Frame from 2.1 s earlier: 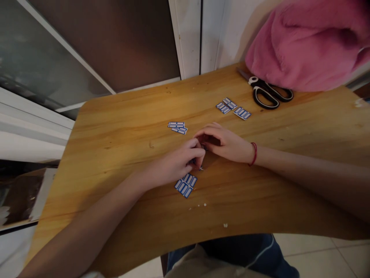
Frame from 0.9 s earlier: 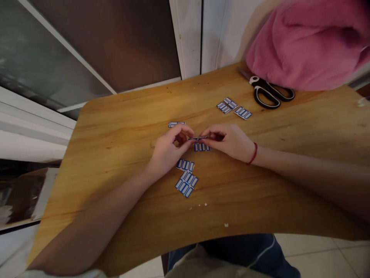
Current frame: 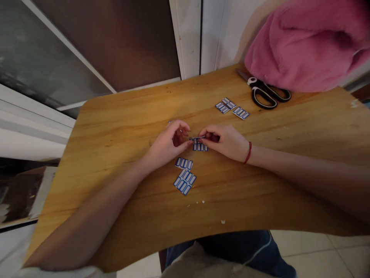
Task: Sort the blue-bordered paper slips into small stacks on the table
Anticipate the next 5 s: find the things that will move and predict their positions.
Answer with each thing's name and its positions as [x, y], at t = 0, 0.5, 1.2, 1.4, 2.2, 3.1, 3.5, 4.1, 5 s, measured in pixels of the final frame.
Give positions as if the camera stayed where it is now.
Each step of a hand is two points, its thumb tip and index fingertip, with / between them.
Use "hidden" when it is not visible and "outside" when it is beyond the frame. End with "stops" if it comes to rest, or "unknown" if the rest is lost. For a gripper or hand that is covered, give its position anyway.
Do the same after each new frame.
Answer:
small stack of blue-bordered paper slips: [198, 138] [198, 138] [198, 138] [198, 138] [195, 142] [198, 132] [198, 132] [196, 133] [200, 126]
blue-bordered paper slip: [184, 164] [184, 165] [186, 154] [188, 153] [189, 141] [180, 151] hidden hidden hidden
blue-bordered paper slip: [187, 177] [188, 175] [192, 168] stops
blue-bordered paper slip: [182, 185] [182, 185] [182, 185] [182, 185] [182, 185] [182, 185] [182, 185] [192, 156] [199, 153]
left hand: [192, 143]/[190, 133] [184, 166]/[183, 163] [190, 153]/[188, 154] [187, 158]/[188, 153] [191, 144]/[184, 143] [180, 152]/[171, 162] [188, 178]/[185, 171] [191, 158]/[186, 158] [197, 154]/[195, 148]
right hand: [200, 141]/[200, 141] [199, 138]/[202, 138] [199, 138]/[203, 139] [200, 138]/[202, 139] [198, 146]/[197, 146] [203, 134]/[207, 134] [203, 134]/[207, 134] [202, 137]/[206, 136] [204, 129]/[208, 130]

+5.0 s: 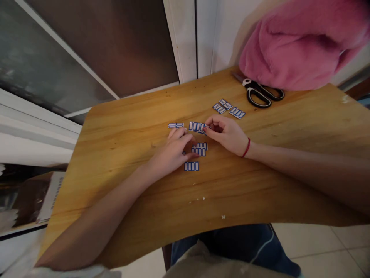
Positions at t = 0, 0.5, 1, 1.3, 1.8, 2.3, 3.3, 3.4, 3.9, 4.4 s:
small stack of blue-bordered paper slips: [198, 127] [196, 128] [193, 139] [193, 140] [194, 139] [193, 141] [194, 141] [194, 140] [191, 140] [229, 121]
blue-bordered paper slip: [198, 152] [196, 150] [190, 139] hidden hidden hidden hidden hidden hidden hidden
left hand: [196, 153]/[194, 147] [195, 151]/[192, 148] [190, 141]/[187, 135] [189, 141]/[186, 141] [193, 144]/[190, 141] [194, 145]/[190, 143] [193, 145]/[189, 144] [194, 145]/[190, 145] [194, 145]/[189, 146] [191, 141]/[189, 141]
right hand: [201, 129]/[206, 130] [201, 131]/[205, 131] [200, 143]/[198, 143] [198, 142]/[197, 142] [198, 143]/[196, 140] [196, 140]/[196, 141] [199, 143]/[196, 140] [199, 142]/[196, 140] [198, 140]/[196, 140] [235, 118]/[234, 119]

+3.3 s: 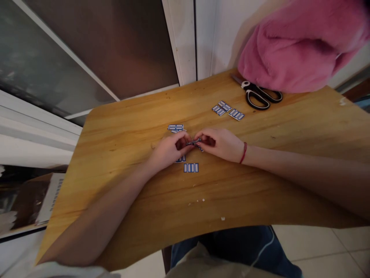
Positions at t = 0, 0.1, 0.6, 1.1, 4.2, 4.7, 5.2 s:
small stack of blue-bordered paper slips: [194, 142] [194, 142] [191, 141] [229, 122] stops
right hand: [199, 144]/[196, 141] [199, 144]/[196, 142] [198, 142]/[196, 141] [235, 120]/[234, 121] [201, 143]/[194, 141] [194, 146]/[189, 137] [197, 146]/[190, 137]

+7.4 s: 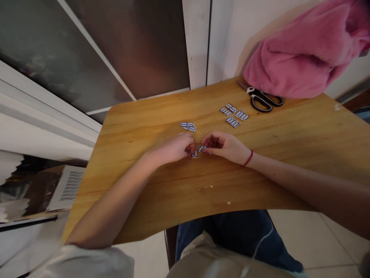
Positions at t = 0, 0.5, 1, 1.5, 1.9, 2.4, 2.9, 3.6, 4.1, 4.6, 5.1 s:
blue-bordered paper slip: [194, 154] [193, 154] [193, 155] [199, 146] hidden hidden hidden hidden hidden hidden hidden
blue-bordered paper slip: [203, 148] [203, 148] [203, 147] [205, 144] [205, 144] [208, 139] [205, 140] [205, 142] [207, 135] [202, 139] [206, 138]
fanned bunch of blue-bordered paper slips: [188, 127] [188, 127] [188, 127] [188, 127] [188, 127] [188, 127] [188, 127] [188, 127] [192, 132] [200, 139] hidden
left hand: [188, 154]/[191, 153] [189, 154]/[192, 153] [188, 154]/[191, 154] [193, 145]/[199, 146] [203, 142]/[207, 138] [206, 142]/[207, 134] [202, 140]/[200, 135] [187, 130]/[185, 125] [192, 134]/[190, 131] [203, 144]/[201, 139] [204, 141]/[202, 141]
right hand: [203, 151]/[203, 145] [203, 151]/[202, 145] [203, 150]/[203, 144] [205, 147]/[205, 141] [206, 145]/[205, 139] [206, 141]/[209, 134] [205, 141]/[206, 138] [205, 143]/[205, 143] [207, 137]/[208, 137] [209, 140]/[210, 140] [208, 141]/[207, 132]

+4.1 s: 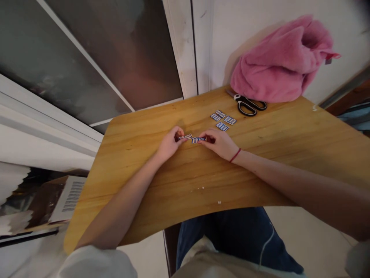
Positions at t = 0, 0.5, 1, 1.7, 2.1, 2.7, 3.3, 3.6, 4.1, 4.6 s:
fanned bunch of blue-bordered paper slips: [185, 137] [191, 144] hidden hidden hidden hidden hidden hidden hidden hidden
left hand: [185, 140]/[183, 137] [195, 148]/[194, 143] [196, 146]/[194, 145] [194, 147]/[194, 146] [193, 147]/[194, 145] [194, 148]/[194, 145] [195, 148]/[194, 147] [195, 148]/[195, 146] [193, 154]/[196, 146] [193, 149]/[195, 146]

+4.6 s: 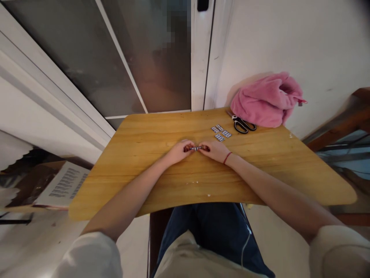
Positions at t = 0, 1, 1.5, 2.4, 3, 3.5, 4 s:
blue-bordered paper slip: [195, 149] [196, 147] [197, 147] [196, 150] [207, 128] [206, 131] hidden
left hand: [193, 151]/[195, 149] [194, 151]/[194, 149] [193, 151]/[192, 148] [192, 151]/[193, 150] [189, 144]/[190, 140] stops
right hand: [199, 150]/[199, 150] [199, 146]/[198, 147] [200, 145]/[200, 147] [198, 151]/[196, 150] [210, 127]/[209, 129] [202, 131]/[204, 128] unknown

